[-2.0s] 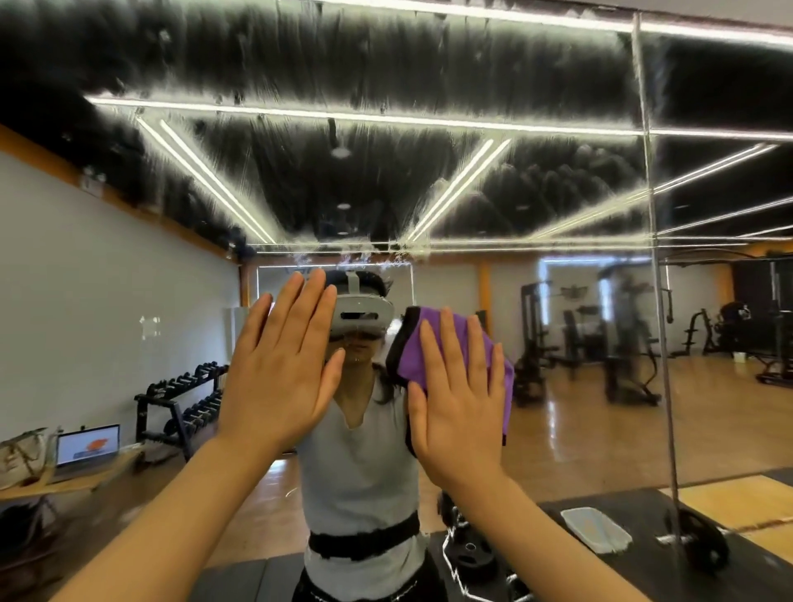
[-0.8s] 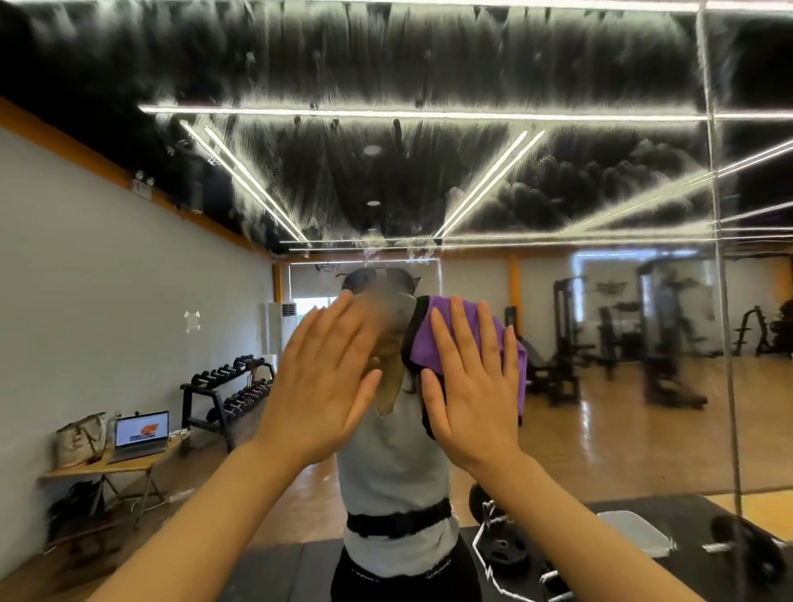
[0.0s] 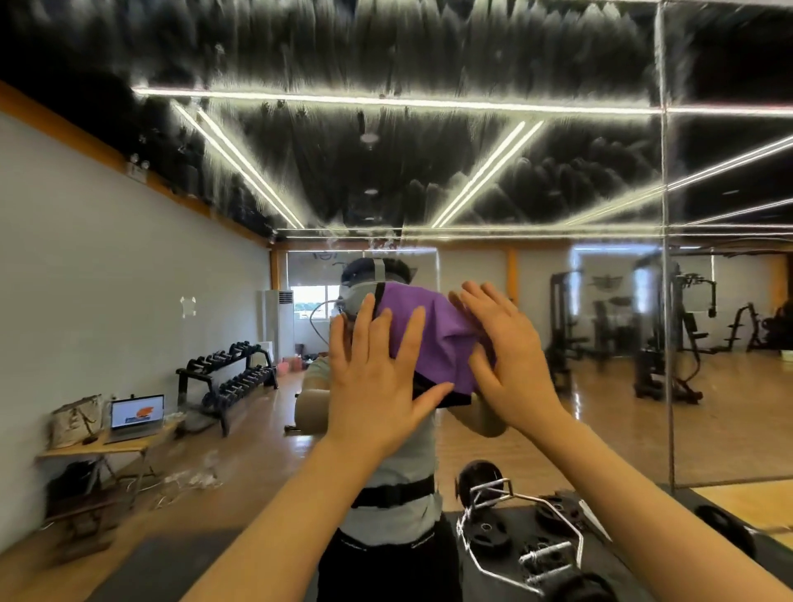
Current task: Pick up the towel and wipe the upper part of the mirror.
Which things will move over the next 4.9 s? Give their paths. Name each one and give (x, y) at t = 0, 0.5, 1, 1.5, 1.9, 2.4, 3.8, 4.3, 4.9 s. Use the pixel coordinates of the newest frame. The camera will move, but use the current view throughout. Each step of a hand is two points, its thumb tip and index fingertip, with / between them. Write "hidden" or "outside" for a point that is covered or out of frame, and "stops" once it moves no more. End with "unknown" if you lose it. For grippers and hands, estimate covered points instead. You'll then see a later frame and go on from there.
purple towel with black trim: (424, 343) (421, 342) (362, 294) (361, 312) (368, 241) (358, 294) (335, 268) (281, 251) (242, 330)
left hand: (443, 376)/(408, 310) (432, 365)/(429, 300) (419, 327)/(380, 271) (380, 332)/(399, 283) (398, 250)/(393, 206) (385, 296)/(387, 260) (361, 269)/(351, 221) (310, 243)/(297, 201) (271, 340)/(278, 289)
right hand: (476, 342)/(462, 290) (478, 337)/(482, 291) (475, 340)/(484, 290) (475, 341)/(486, 289) (474, 341)/(485, 291) (471, 316)/(477, 274) (438, 273)/(447, 225) (433, 273)/(447, 226) (327, 307)/(343, 261)

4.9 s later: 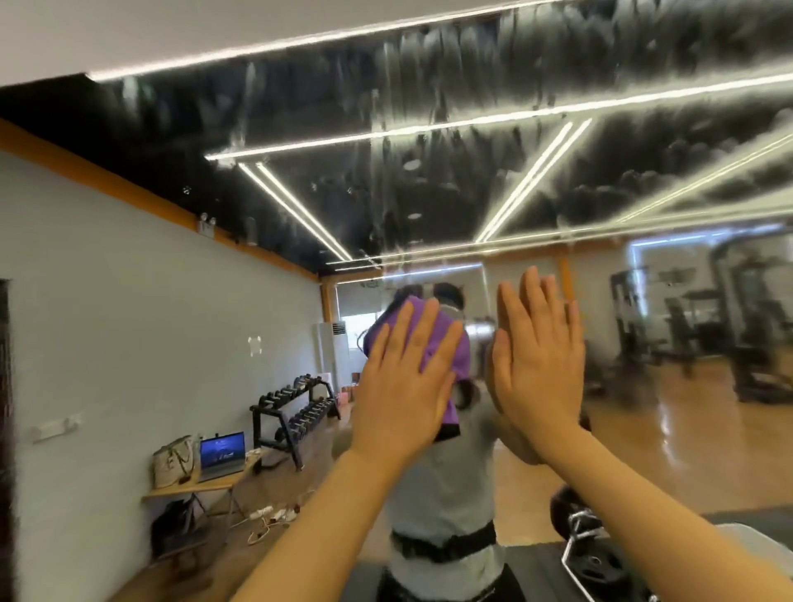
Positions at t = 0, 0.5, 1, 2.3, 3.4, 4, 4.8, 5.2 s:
purple towel with black trim: (418, 360) (390, 250) (388, 361) (289, 246) (270, 256) (267, 343) (244, 445) (185, 282)
left hand: (447, 367)/(448, 314) (420, 250)/(417, 206) (420, 361)/(408, 311) (315, 233)/(299, 190) (296, 243)/(276, 203) (296, 335)/(277, 288) (277, 439)/(260, 385) (206, 277)/(200, 231)
right hand: (505, 328)/(512, 279) (502, 328)/(513, 278) (504, 329)/(514, 279) (382, 351)/(393, 298) (381, 351)/(391, 299) (383, 352)/(394, 297) (378, 352)/(390, 299) (264, 355)/(285, 304)

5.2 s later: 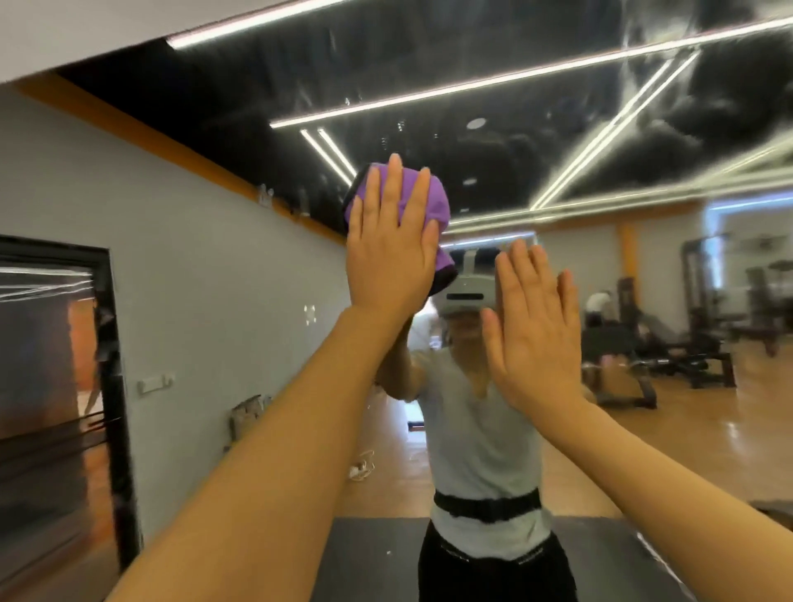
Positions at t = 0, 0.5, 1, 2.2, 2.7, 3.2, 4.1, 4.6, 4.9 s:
purple towel with black trim: (400, 226) (391, 345) (359, 224) (378, 361) (352, 396) (311, 243) (274, 222) (269, 366) (228, 226)
left hand: (432, 219)/(412, 171) (426, 348)/(415, 295) (388, 220)/(368, 174) (408, 357)/(392, 304) (380, 391)/(367, 340) (341, 236)/(327, 191) (298, 206)/(276, 169) (298, 367)/(292, 316) (246, 222)/(243, 176)
right hand: (493, 303)/(512, 248) (485, 304)/(509, 252) (487, 305)/(509, 251) (487, 305)/(509, 249) (452, 319)/(468, 261) (381, 309)/(390, 260) (379, 309)/(389, 257) (349, 308)/(370, 257) (304, 294)/(322, 248)

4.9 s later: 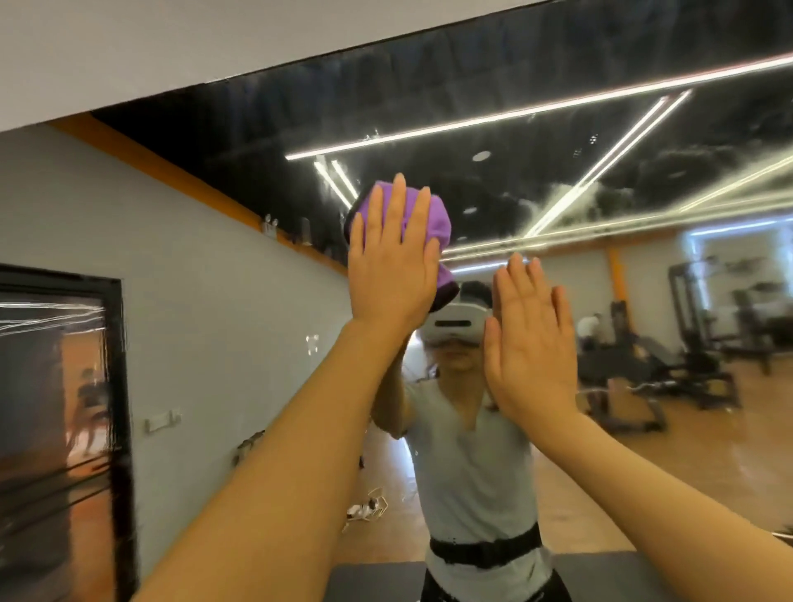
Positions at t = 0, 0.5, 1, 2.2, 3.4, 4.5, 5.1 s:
purple towel with black trim: (400, 243) (407, 387) (367, 247) (331, 303) (304, 416) (259, 366) (232, 400)
left hand: (432, 238)/(413, 192) (439, 387)/(422, 332) (398, 231)/(373, 195) (358, 291)/(332, 250) (327, 420)/(328, 367) (282, 368)/(277, 317) (258, 398)/(252, 346)
right hand: (495, 313)/(509, 265) (490, 318)/(506, 267) (489, 314)/(506, 262) (426, 327)/(445, 272) (397, 325)/(422, 276) (337, 340)/(356, 290) (320, 344)/(332, 294)

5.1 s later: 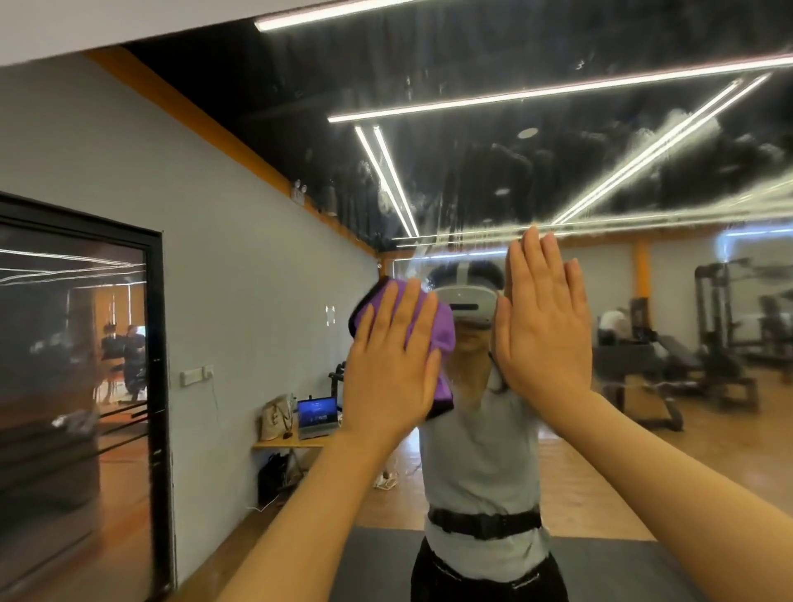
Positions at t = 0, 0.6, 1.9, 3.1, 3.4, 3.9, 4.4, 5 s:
purple towel with black trim: (404, 345) (420, 276) (412, 351) (368, 310) (389, 319) (397, 351) (418, 404) (426, 370)
left hand: (433, 345)/(424, 291) (443, 289)/(440, 238) (435, 354)/(410, 302) (390, 307)/(366, 263) (420, 318)/(392, 265) (420, 354)/(412, 305) (447, 411)/(445, 360) (460, 374)/(455, 323)

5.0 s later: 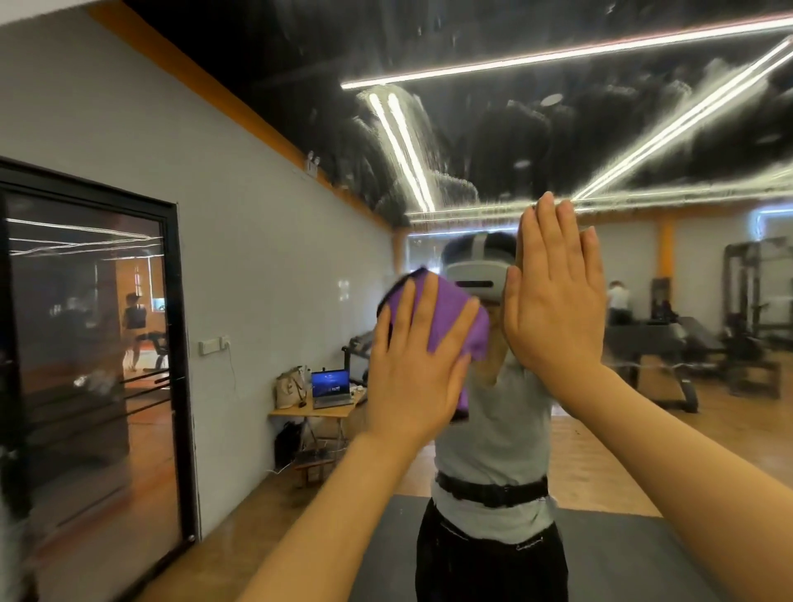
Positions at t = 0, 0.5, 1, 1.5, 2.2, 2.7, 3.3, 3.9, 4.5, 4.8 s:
purple towel with black trim: (431, 340) (384, 214) (331, 311) (309, 220) (269, 197) (260, 374) (216, 241) (203, 292) (187, 341) (172, 296)
left hand: (466, 345)/(462, 293) (417, 212)/(404, 164) (358, 320)/(360, 266) (336, 227)/(329, 178) (294, 192)/(279, 148) (287, 374)/(281, 327) (239, 237)/(230, 197) (230, 291)/(219, 244) (209, 352)/(210, 302) (191, 304)/(190, 255)
right hand: (520, 263)/(542, 206) (516, 262)/(541, 205) (390, 257)/(410, 205) (394, 265)/(411, 212) (392, 265)/(411, 213) (326, 275)/(350, 223) (285, 277)/(299, 227) (281, 277)/(296, 225) (256, 267)/(280, 223) (224, 268)/(244, 223)

